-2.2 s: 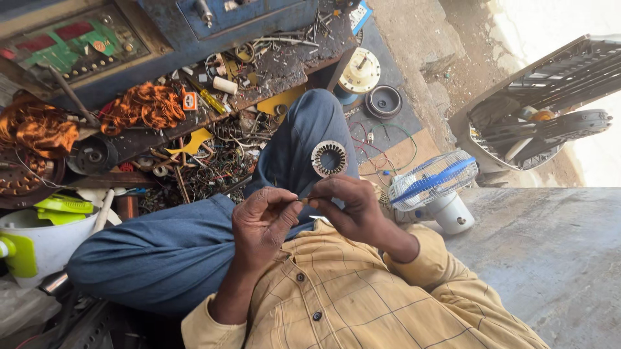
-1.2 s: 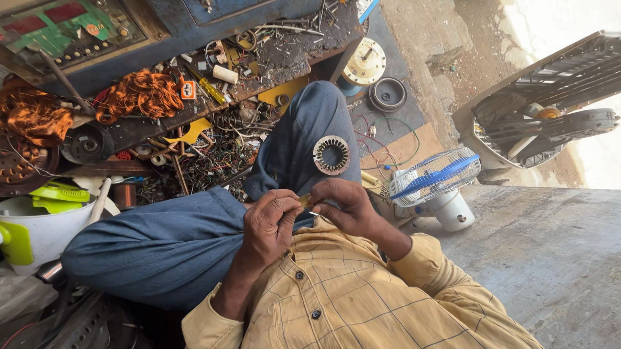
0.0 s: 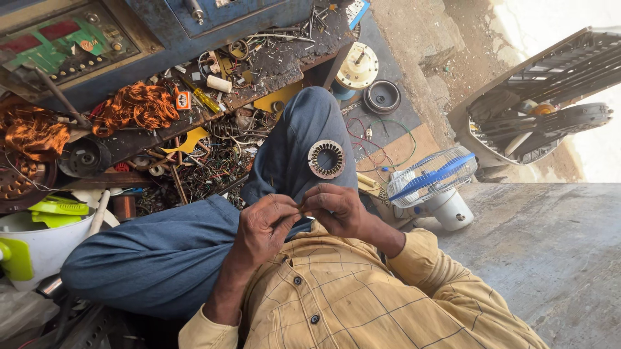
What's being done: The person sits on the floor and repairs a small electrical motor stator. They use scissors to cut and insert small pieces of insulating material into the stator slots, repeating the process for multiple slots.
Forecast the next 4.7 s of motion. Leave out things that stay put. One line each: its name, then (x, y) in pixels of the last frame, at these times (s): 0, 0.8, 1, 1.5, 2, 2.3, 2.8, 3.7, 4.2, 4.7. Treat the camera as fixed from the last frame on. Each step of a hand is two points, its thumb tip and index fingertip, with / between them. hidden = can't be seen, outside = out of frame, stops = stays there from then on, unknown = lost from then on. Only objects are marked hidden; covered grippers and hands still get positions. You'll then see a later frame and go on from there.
round slotted metal motor stator: (326, 159) (322, 153) (322, 154) (315, 171) (312, 177) (307, 177) (309, 177) (311, 175) (318, 172) (309, 175)
small yellowish insulation piece: (300, 207) (281, 188) (284, 189) (295, 183) (297, 182) (296, 180) (301, 180) (299, 181) (303, 175) hidden
left hand: (301, 218)/(296, 204) (282, 193)/(276, 182) (286, 193)/(279, 184) (291, 185)/(286, 180) (293, 186)/(292, 180) (291, 181)/(290, 178) (297, 184)/(294, 178) (293, 190)/(293, 181) (298, 192)/(299, 181) (291, 191)/(289, 185)
right hand: (308, 211)/(306, 206) (317, 179)/(323, 129) (314, 174)/(317, 130) (347, 158)/(310, 152) (339, 172)/(312, 160) (329, 181)/(308, 157) (330, 179)/(310, 157) (333, 175)/(311, 156) (336, 169)/(313, 150) (322, 173)/(306, 152)

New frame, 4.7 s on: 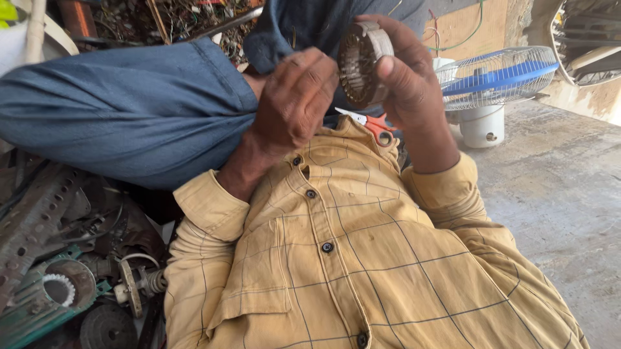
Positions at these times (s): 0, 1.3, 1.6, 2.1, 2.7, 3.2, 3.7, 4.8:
round slotted metal motor stator: (365, 64) (388, 33) stops
orange-handled scissors: (371, 123) (365, 116) (347, 118) (341, 117) (336, 116) (333, 116) (333, 115) (336, 112)
left hand: (328, 81)/(328, 70) (321, 74)/(317, 59) (325, 75)/(321, 57) (320, 67)/(311, 44) (320, 68)/(306, 45) (318, 67)/(303, 46) (318, 67)/(303, 46) (318, 70)/(304, 53)
right hand: (390, 67)/(367, 22) (370, 138)/(362, 109) (351, 154)/(338, 111) (342, 151)/(329, 102) (334, 148)/(325, 102) (333, 147)/(324, 105) (331, 146)/(325, 103) (334, 142)/(328, 101)

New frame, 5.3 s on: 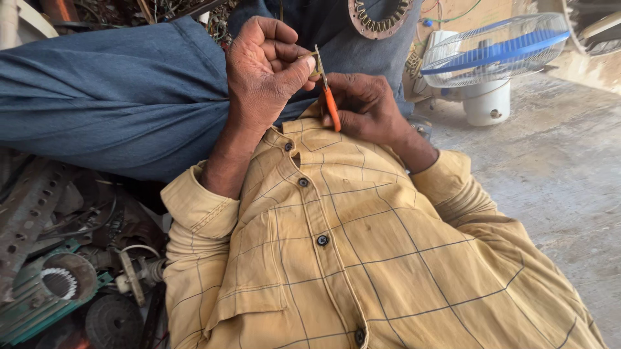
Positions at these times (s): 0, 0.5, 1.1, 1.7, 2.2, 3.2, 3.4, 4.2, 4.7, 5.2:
round slotted metal motor stator: (380, 8) (380, 8) (380, 8) (380, 8) (380, 8) (380, 8) (380, 8) (391, 4) (370, 40) (361, 40)
orange-handled scissors: (328, 92) (330, 93) (362, 108) hidden hidden hidden hidden (369, 111) stops
small yellowish insulation piece: (314, 68) (317, 77) (324, 54) (340, 73) (342, 77) (349, 72) (343, 75) (330, 45) (339, 48) (340, 43)
left hand: (308, 56)/(292, 38) (312, 67)/(297, 44) (314, 72)/(319, 66) (333, 80)/(328, 62) (335, 70)/(334, 59) (342, 83)/(343, 72) (341, 84)/(339, 74) (326, 46)/(324, 37) (331, 48)/(330, 43) (331, 41)/(329, 37)
right hand: (324, 120)/(316, 82) (330, 123)/(321, 82) (364, 112)/(367, 108) (349, 78)/(350, 71) (353, 70)/(357, 66) (356, 71)/(364, 58) (349, 86)/(357, 72) (362, 33)/outside (409, 43)/(361, 30) (394, 48)/(354, 20)

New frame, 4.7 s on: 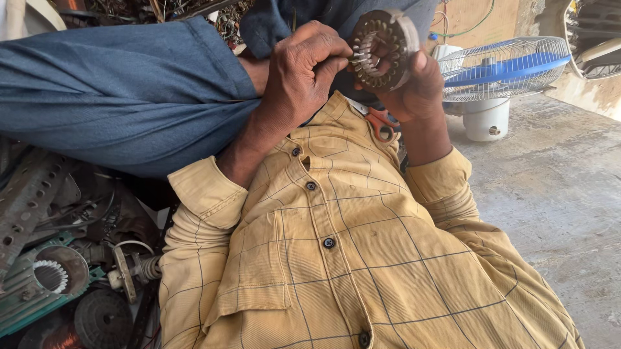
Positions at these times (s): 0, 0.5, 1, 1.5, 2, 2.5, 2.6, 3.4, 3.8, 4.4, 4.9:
round slotted metal motor stator: (383, 50) (376, 50) (372, 52) (373, 51) (373, 54) (374, 50) (373, 46) (372, 47) (382, 53) (448, 42) (403, 61)
left hand: (345, 56)/(345, 52) (345, 49)/(343, 45) (347, 51)/(346, 48) (338, 53)/(336, 44) (343, 49)/(339, 45) (341, 46)/(340, 38) (337, 65)/(340, 37) (353, 70)/(361, 53) (345, 46)/(347, 39) (357, 105)/(359, 101) (372, 46)/(368, 46)
right hand: (422, 58)/(375, 40) (408, 61)/(369, 30) (397, 68)/(368, 31) (401, 65)/(367, 33) (406, 67)/(367, 40) (408, 64)/(370, 28) (408, 61)/(380, 19) (369, 49)/(379, 9) (376, 51)/(372, 29) (429, 37)/(439, 5) (397, 54)/(411, 12)

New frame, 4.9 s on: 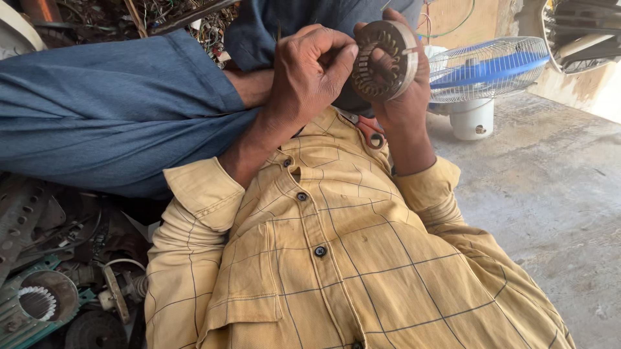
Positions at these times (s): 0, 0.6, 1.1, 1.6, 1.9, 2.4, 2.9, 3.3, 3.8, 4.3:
round slotted metal motor stator: (384, 60) (374, 56) (399, 37) (404, 44) (403, 46) (399, 49) (393, 43) (398, 46) stops
orange-handled scissors: (366, 126) (366, 126) (372, 125) (257, 27) (316, 22) (318, 29) (324, 34) (330, 38) (344, 74) (289, 48)
left hand: (352, 46)/(347, 46) (351, 43)/(346, 42) (348, 117)/(342, 118) (303, 49)/(292, 44) (348, 32)/(342, 27) (361, 23)/(356, 24) unknown
right hand: (378, 53)/(390, 10) (371, 52)/(382, 14) (389, 34)/(392, 4) (394, 40)/(394, 11) (394, 41)/(394, 15) (389, 41)/(390, 16) (385, 43)/(385, 23) (389, 40)/(386, 23) (388, 42)/(384, 36) (387, 44)/(381, 30)

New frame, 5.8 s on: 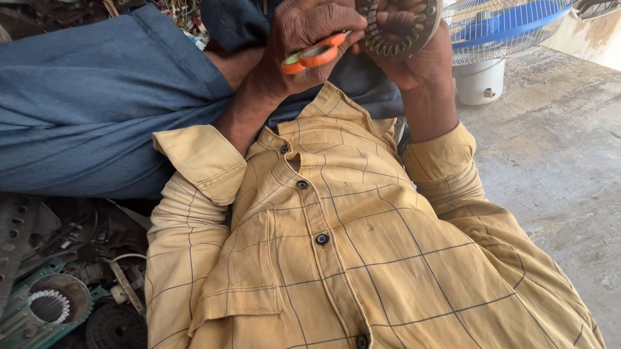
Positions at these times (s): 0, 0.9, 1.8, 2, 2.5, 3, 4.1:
round slotted metal motor stator: (398, 16) (357, 51) (350, 42) (355, 45) (356, 43) (355, 42) (401, 25)
orange-handled scissors: (325, 48) outside (255, 39) (228, 40) (253, 64) (268, 60) (286, 64)
left hand: (361, 36)/(357, 24) (375, 18)/(383, 10) (315, 48)/(301, 17) (290, 40)/(284, 11) (297, 57)/(294, 45) (312, 52)/(304, 43) (285, 100)/(277, 91)
right hand: (385, 18)/(380, 1) (378, 46)/(360, 22) (337, 41)/outside (340, 43)/outside (343, 38)/outside (342, 39)/(339, 4) (388, 15)/outside

